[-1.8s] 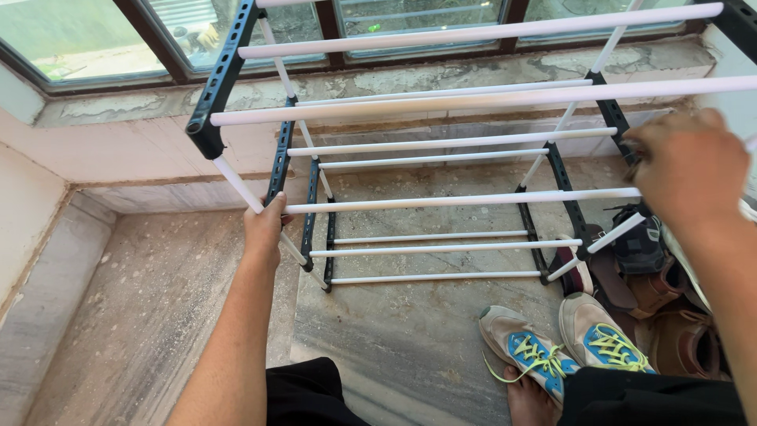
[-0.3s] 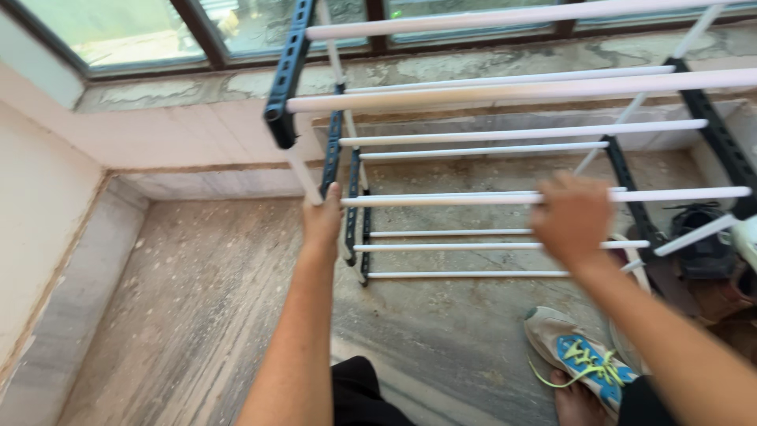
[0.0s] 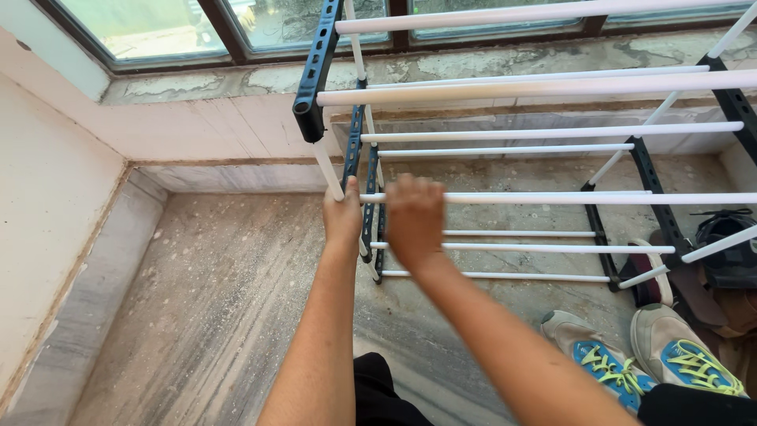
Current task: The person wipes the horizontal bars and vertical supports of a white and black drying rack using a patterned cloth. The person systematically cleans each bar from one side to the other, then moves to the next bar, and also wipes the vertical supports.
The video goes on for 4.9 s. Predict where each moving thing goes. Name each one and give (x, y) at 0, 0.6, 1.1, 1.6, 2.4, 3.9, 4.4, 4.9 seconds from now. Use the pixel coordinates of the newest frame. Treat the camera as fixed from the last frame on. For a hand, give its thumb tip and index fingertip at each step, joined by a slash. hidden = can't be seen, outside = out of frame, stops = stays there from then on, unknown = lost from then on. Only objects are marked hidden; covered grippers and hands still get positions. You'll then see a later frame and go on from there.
white and black drying rack: (532, 136) (540, 132) (537, 137) (530, 133) (543, 131) (552, 125) (555, 131) (575, 126)
left hand: (352, 178)/(357, 183) (356, 179)/(360, 197) (351, 176)/(356, 188) (347, 173)/(355, 188) (356, 173)/(327, 175) (294, 102)/(301, 87) (300, 101)/(303, 87) (301, 99)/(307, 86)
right hand: (403, 204)/(396, 200) (508, 209)/(505, 201) (729, 197)/(733, 199) (488, 203)/(482, 183) (521, 204)/(483, 171) (308, 106)/(329, 110) (488, 103)/(510, 104) outside

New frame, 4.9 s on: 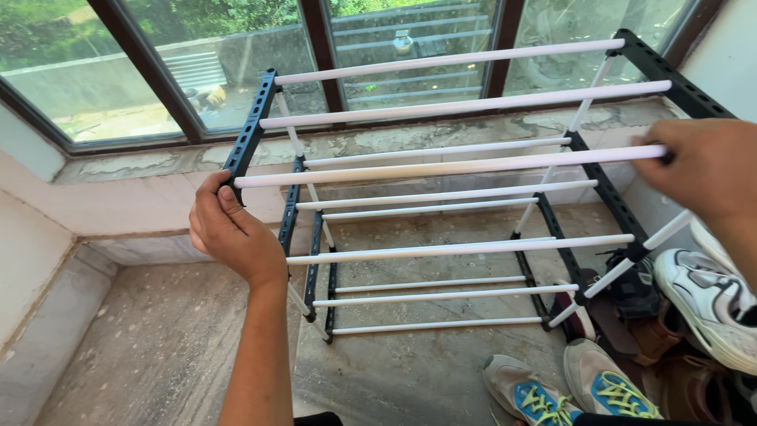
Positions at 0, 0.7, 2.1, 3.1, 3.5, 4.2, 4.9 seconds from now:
white and black drying rack: (447, 195) (430, 199) (438, 232) (431, 239) (441, 242) (458, 237) (460, 244)
patterned cloth: hidden hidden (642, 127) (249, 194) (386, 185) (714, 132) (584, 179)
left hand: (223, 186)/(231, 175) (203, 200)/(217, 174) (248, 186)/(208, 151) (236, 218)/(199, 168) (229, 214)/(198, 165) (234, 213)/(202, 158) (279, 224)/(258, 198)
right hand: (622, 148)/(642, 154) (481, 152)/(502, 157) (621, 156)/(618, 101) (273, 208)/(280, 195) (385, 196)/(399, 193) (700, 156)/(698, 106) (584, 178)/(567, 117)

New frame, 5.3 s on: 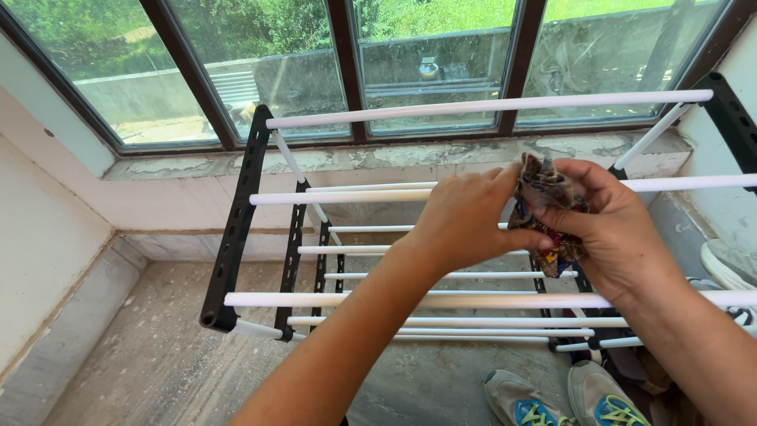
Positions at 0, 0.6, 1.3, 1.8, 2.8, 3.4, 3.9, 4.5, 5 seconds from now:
white and black drying rack: (461, 248) (461, 248) (461, 248) (461, 248) (455, 267) (436, 260) (455, 272) stops
patterned cloth: (549, 215) (535, 201) (693, 175) (632, 217) (672, 234) (258, 239) (547, 245) (610, 186) (650, 148)
left hand: (550, 239)/(516, 184) (494, 163)/(498, 180) (527, 187)/(510, 178) (521, 208)/(512, 189) (263, 204)/(255, 183) (234, 178)/(268, 195) (240, 196)/(263, 197) (248, 175)/(232, 136) (249, 182)/(235, 146)
right hand: (543, 206)/(552, 168) (572, 197)/(575, 176) (733, 175)/outside (642, 240)/(635, 173) (647, 218)/(654, 201) (252, 253)/(274, 228) (556, 251)/(560, 228) (683, 179)/(679, 146) (668, 144)/(665, 128)

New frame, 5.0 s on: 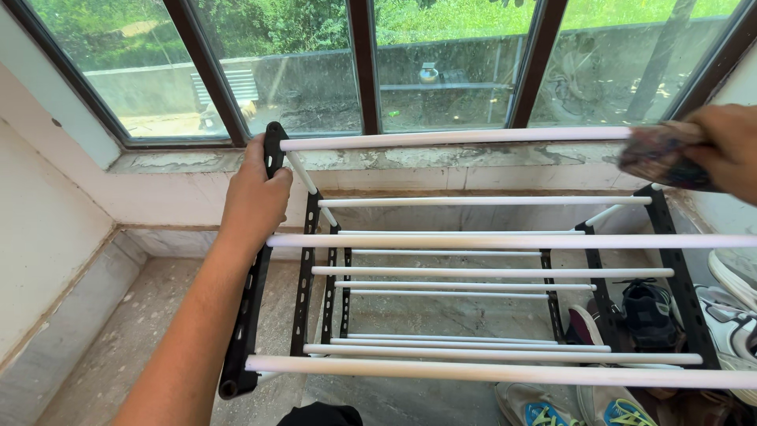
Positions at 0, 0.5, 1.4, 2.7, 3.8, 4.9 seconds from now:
patterned cloth: (668, 156) (340, 165) (565, 162) (330, 160) (624, 146) (540, 144)
left hand: (280, 176)/(265, 140) (290, 182)/(266, 138) (288, 179)/(266, 136) (295, 174)/(273, 135) (297, 165)/(276, 127) (296, 159)/(278, 126)
right hand: (686, 153)/(683, 138) (350, 177)/(371, 151) (574, 154)/(590, 143) (356, 152)/(354, 140) (646, 145)/(652, 129) (556, 141)/(544, 125)

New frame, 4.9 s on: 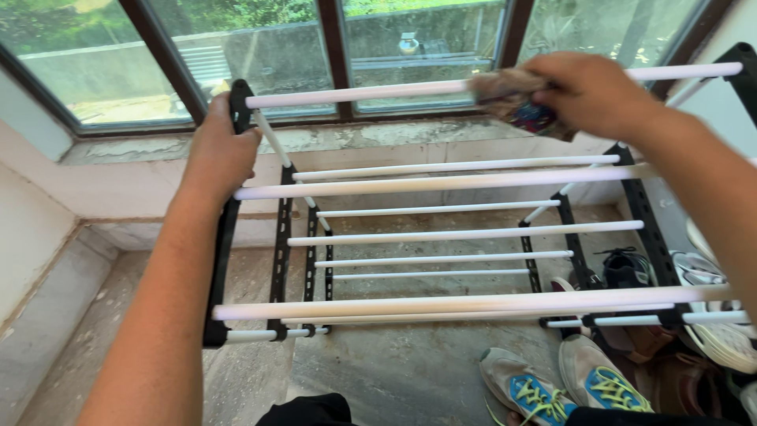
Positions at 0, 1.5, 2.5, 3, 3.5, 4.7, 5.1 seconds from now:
white and black drying rack: (459, 232) (453, 230) (455, 227) (454, 230) (455, 228) (454, 206) (454, 197)
patterned cloth: (520, 102) (644, 44) (651, 43) (655, 45) (648, 51) (686, 224) (664, 183)
left hand: (257, 129)/(234, 92) (248, 130)/(233, 95) (251, 128)/(232, 98) (250, 129)/(230, 97) (245, 127)/(226, 92) (272, 114)/(234, 87) (267, 150)/(234, 110)
right hand: (537, 97)/(524, 80) (682, 8)/(667, 1) (686, 17)/(682, 5) (694, 23)/(689, 12) (687, 20)/outside (699, 224)/(687, 215) (682, 185)/(673, 171)

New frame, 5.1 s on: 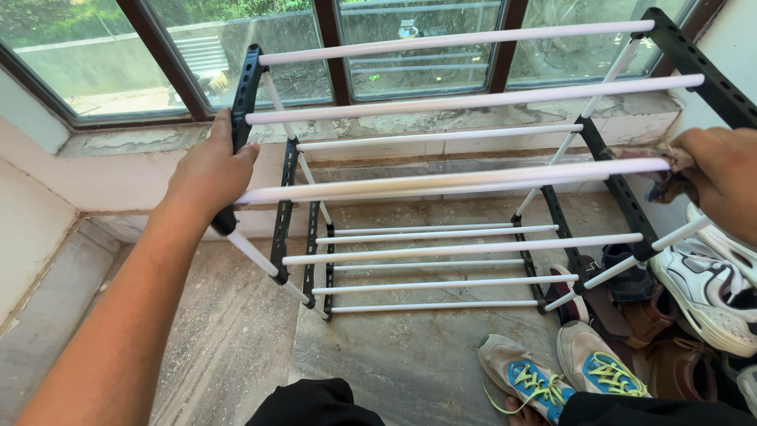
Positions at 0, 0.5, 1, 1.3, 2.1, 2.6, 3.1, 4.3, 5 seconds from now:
white and black drying rack: (450, 187) (446, 179) (438, 176) (443, 178) (442, 172) (428, 168) (412, 167) (426, 171) (426, 168)
patterned cloth: (665, 170) (639, 139) (395, 153) (344, 164) (658, 123) (427, 151) (287, 140) (515, 157) (561, 122)
left hand: (257, 141)/(221, 100) (240, 124)/(245, 119) (241, 125)/(242, 122) (245, 126)/(242, 119) (233, 136)/(243, 125) (243, 150)/(249, 136) (241, 157)/(259, 142) (237, 149)/(241, 124) (223, 152)/(231, 127)
right hand: (683, 172)/(674, 157) (655, 142)/(657, 135) (422, 163)/(416, 152) (288, 173)/(277, 156) (647, 167)/(655, 143) (419, 173)/(426, 139) (258, 173)/(256, 146) (511, 171)/(521, 158) (519, 167)/(553, 125)

